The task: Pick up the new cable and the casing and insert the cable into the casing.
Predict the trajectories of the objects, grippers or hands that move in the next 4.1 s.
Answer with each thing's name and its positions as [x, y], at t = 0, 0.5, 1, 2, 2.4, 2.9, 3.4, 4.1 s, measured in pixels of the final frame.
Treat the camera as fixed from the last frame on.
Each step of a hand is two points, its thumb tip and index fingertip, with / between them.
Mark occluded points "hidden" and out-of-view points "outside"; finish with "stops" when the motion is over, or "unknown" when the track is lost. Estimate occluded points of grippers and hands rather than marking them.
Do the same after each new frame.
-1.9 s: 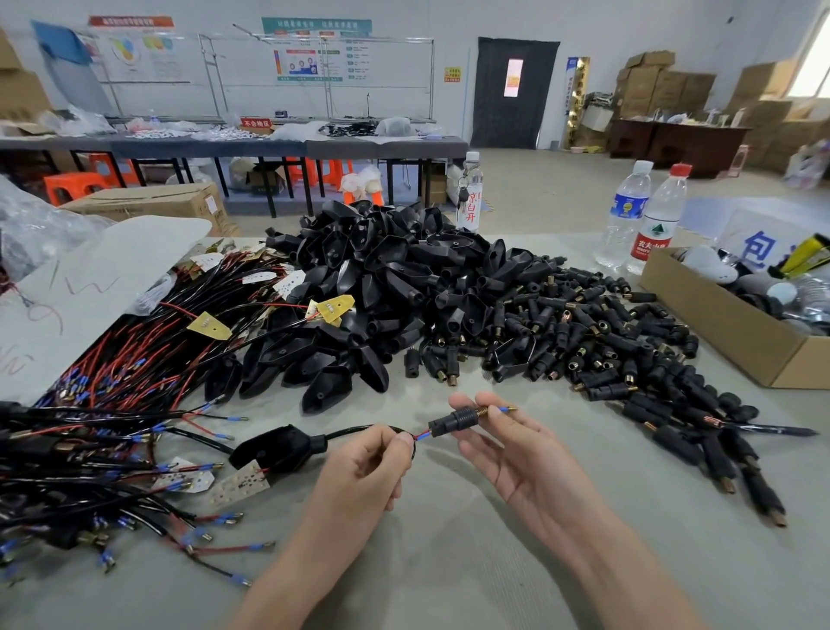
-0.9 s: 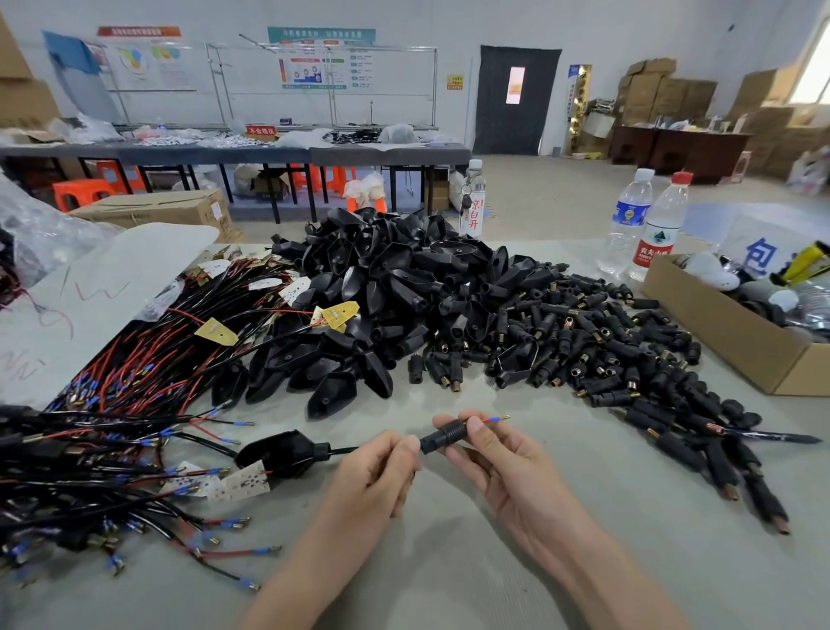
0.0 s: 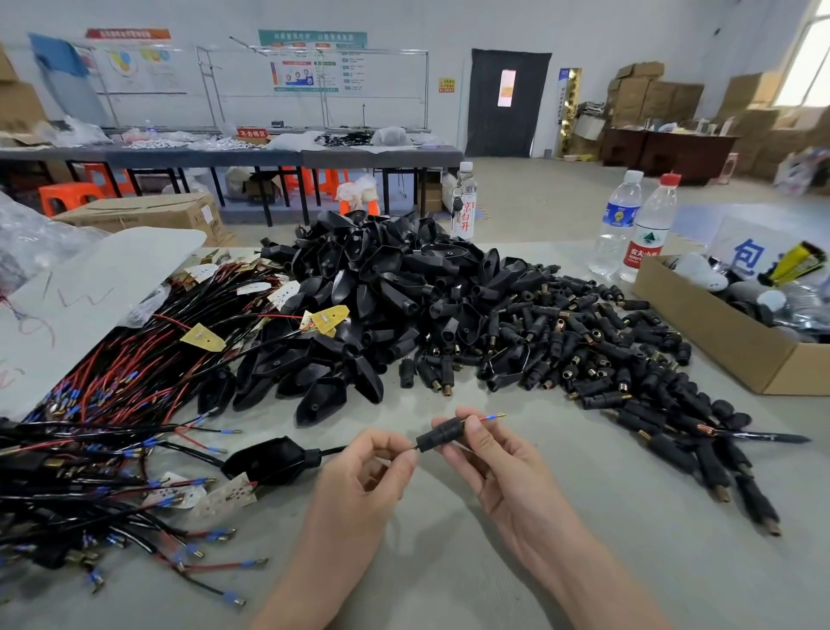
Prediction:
black and red cable with LED board: [333, 451] [327, 455] [323, 463] [325, 464] [322, 475] [369, 466] [400, 461] [401, 460]
black teardrop plastic casing: [272, 461] [272, 460] [272, 461] [270, 461] [274, 458] [273, 459] [284, 461] [288, 453]
black stem with brass tip: [441, 434] [438, 432] [431, 433] [422, 460] [422, 451] [422, 449] [445, 438] [443, 442]
left hand: [415, 456]/[414, 452] [410, 451]/[407, 445] [403, 457]/[403, 451] [422, 484]/[429, 443] [415, 464]/[427, 438] [409, 485]/[418, 468] [408, 475]/[409, 465] [392, 466]/[391, 470]
right hand: [472, 421]/[450, 414] [466, 426]/[444, 418] [461, 428]/[444, 420] [455, 427]/[436, 426] [464, 421]/[444, 432] [482, 414]/[462, 421] [480, 416]/[465, 416] [487, 411]/[476, 418]

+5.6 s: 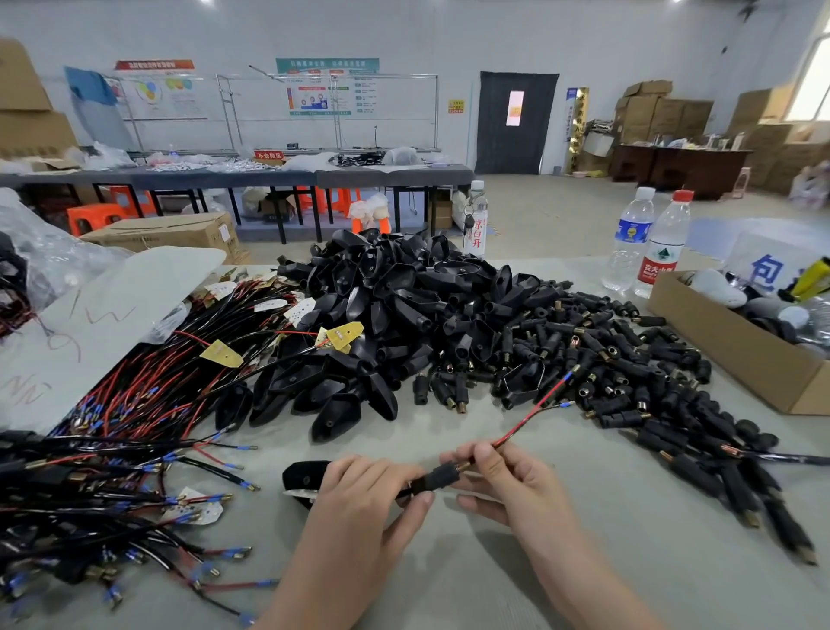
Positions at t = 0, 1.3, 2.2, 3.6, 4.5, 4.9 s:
black and red cable with LED board: [480, 455] [508, 446] [502, 452] [511, 440] [242, 439] hidden
black teardrop plastic casing: [315, 479] [389, 498] [394, 489] [399, 490] [9, 486] hidden
black stem with brass tip: [437, 478] [441, 478] [439, 477] [444, 473] [98, 463] hidden
left hand: [429, 495]/[425, 486] [427, 502]/[418, 461] [420, 499]/[414, 439] [429, 502]/[423, 446] [65, 485]/[90, 435] outside
right hand: [478, 446]/[454, 457] [458, 473]/[452, 458] [453, 482]/[440, 459] [477, 455]/[485, 448] [238, 465]/[223, 458] [222, 439]/[209, 415]

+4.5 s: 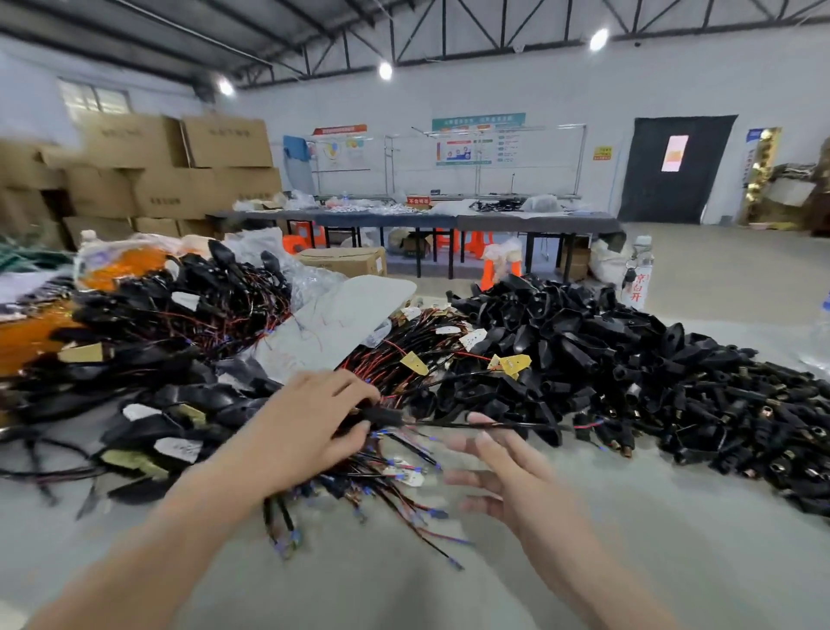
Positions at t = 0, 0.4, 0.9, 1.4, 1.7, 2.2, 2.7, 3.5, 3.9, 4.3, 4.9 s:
black and red cable with LED board: [438, 379] [438, 379] [438, 379] [447, 356] [441, 347] [366, 302] [350, 331] [438, 413] [497, 441] [507, 448] [509, 438]
black teardrop plastic casing: [545, 423] [545, 423] [545, 423] [545, 423] [545, 423] [545, 423] [545, 423] [557, 426] [660, 469] [680, 457] [683, 494]
left hand: [367, 426]/[376, 399] [287, 395]/[302, 369] [409, 383]/[409, 371] [441, 354]/[442, 349] [442, 355]/[442, 350] [375, 316]/[368, 319] [369, 326]/[373, 329] [466, 405]/[473, 408] [551, 456]/[559, 452] [562, 463]/[566, 461] [552, 453]/[549, 458]
right hand: [478, 439]/[462, 432] [459, 420]/[450, 402] [586, 427]/[595, 399] [586, 433]/[580, 407] [581, 438]/[571, 414] [574, 441]/[561, 420] [569, 443]/[557, 421] [553, 421]/[558, 421] [668, 462]/[665, 466] [686, 446]/[686, 434] [675, 446]/[658, 448]

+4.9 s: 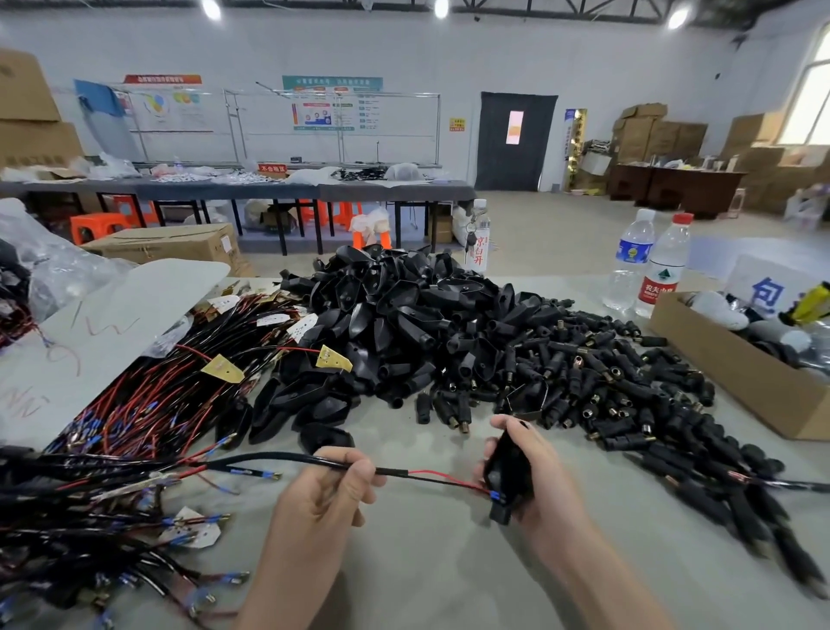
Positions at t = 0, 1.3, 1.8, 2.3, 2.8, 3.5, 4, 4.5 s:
black and red cable with LED board: [311, 460] [353, 472] [317, 463] [319, 465] [403, 444] [436, 469] [429, 475] [472, 482]
black teardrop plastic casing: [507, 473] [422, 511] [375, 470] [349, 458] [345, 451] [368, 472] [362, 480] [373, 483]
left hand: [364, 468]/[368, 469] [402, 498]/[407, 499] [374, 470]/[379, 478] [354, 458]/[337, 464] [343, 471]/[327, 467] [358, 481]/[359, 492] [292, 484]/[295, 472] [331, 478]/[334, 467]
right hand: [497, 422]/[483, 426] [412, 494]/[384, 478] [410, 488]/[397, 477] [428, 485]/[408, 494] [491, 451]/[476, 459] [529, 464]/[522, 459] [426, 491]/[416, 448] [419, 495]/[408, 472]

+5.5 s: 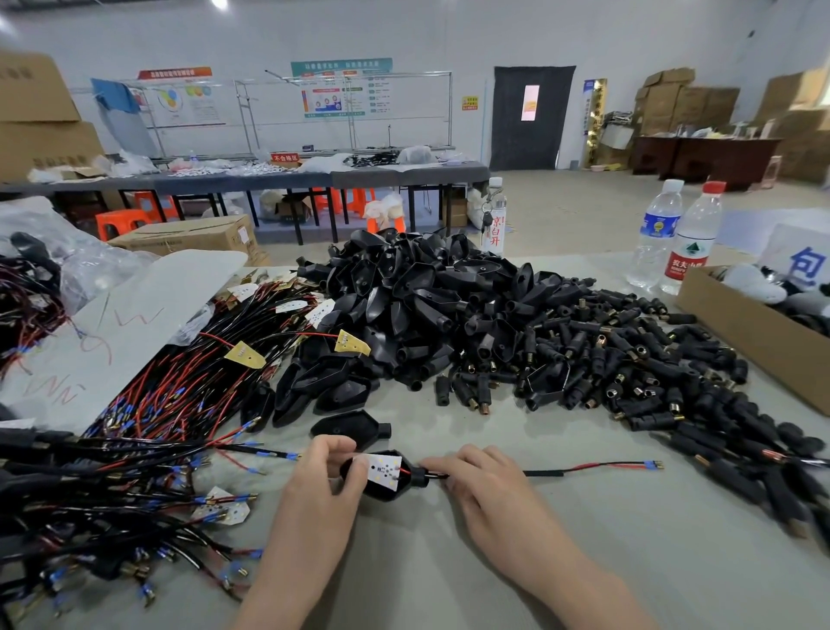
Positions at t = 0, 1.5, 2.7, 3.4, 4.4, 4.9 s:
black and red cable with LED board: [519, 473] [541, 489] [545, 468] [520, 432] [510, 449] [498, 453]
black teardrop plastic casing: [388, 475] [397, 472] [663, 339] [653, 399] [633, 403] [613, 412]
left hand: [362, 459]/[359, 451] [380, 457]/[380, 454] [536, 540]/[549, 528] [399, 464]/[419, 473] [387, 463]/[395, 474] [383, 464]/[401, 474]
right hand: [454, 477]/[416, 455] [427, 480]/[414, 452] [633, 355]/[612, 334] [612, 396]/[599, 395] [577, 412]/[590, 416] [546, 421]/[570, 382]

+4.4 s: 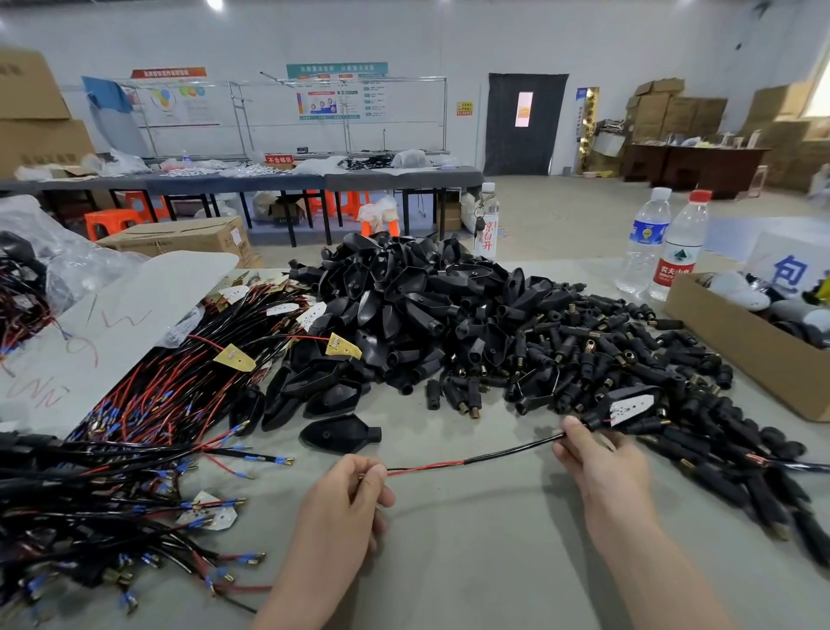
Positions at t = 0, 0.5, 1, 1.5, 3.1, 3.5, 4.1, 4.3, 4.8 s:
black and red cable with LED board: [499, 453] [487, 458] [522, 484] [527, 487] [582, 469] [613, 431] [560, 499] [545, 505] [538, 503]
black teardrop plastic casing: [620, 408] [599, 417] [599, 417] [599, 417] [618, 418] [642, 406] [620, 427] [612, 432] [593, 432]
black stem with brass tip: hidden hidden hidden hidden hidden hidden [399, 437] [369, 451] [381, 448]
left hand: [376, 468]/[384, 479] [372, 468]/[391, 478] [383, 470]/[401, 467] [383, 465]/[397, 455] [483, 427]/[482, 430] unknown
right hand: [566, 417]/[578, 420] [534, 425]/[558, 387] [406, 492]/[397, 488] [417, 479]/[413, 479] [497, 409]/[489, 405] [588, 385]/[579, 370] [458, 437]/[445, 431] [433, 456]/[422, 451] [425, 446]/[415, 451]

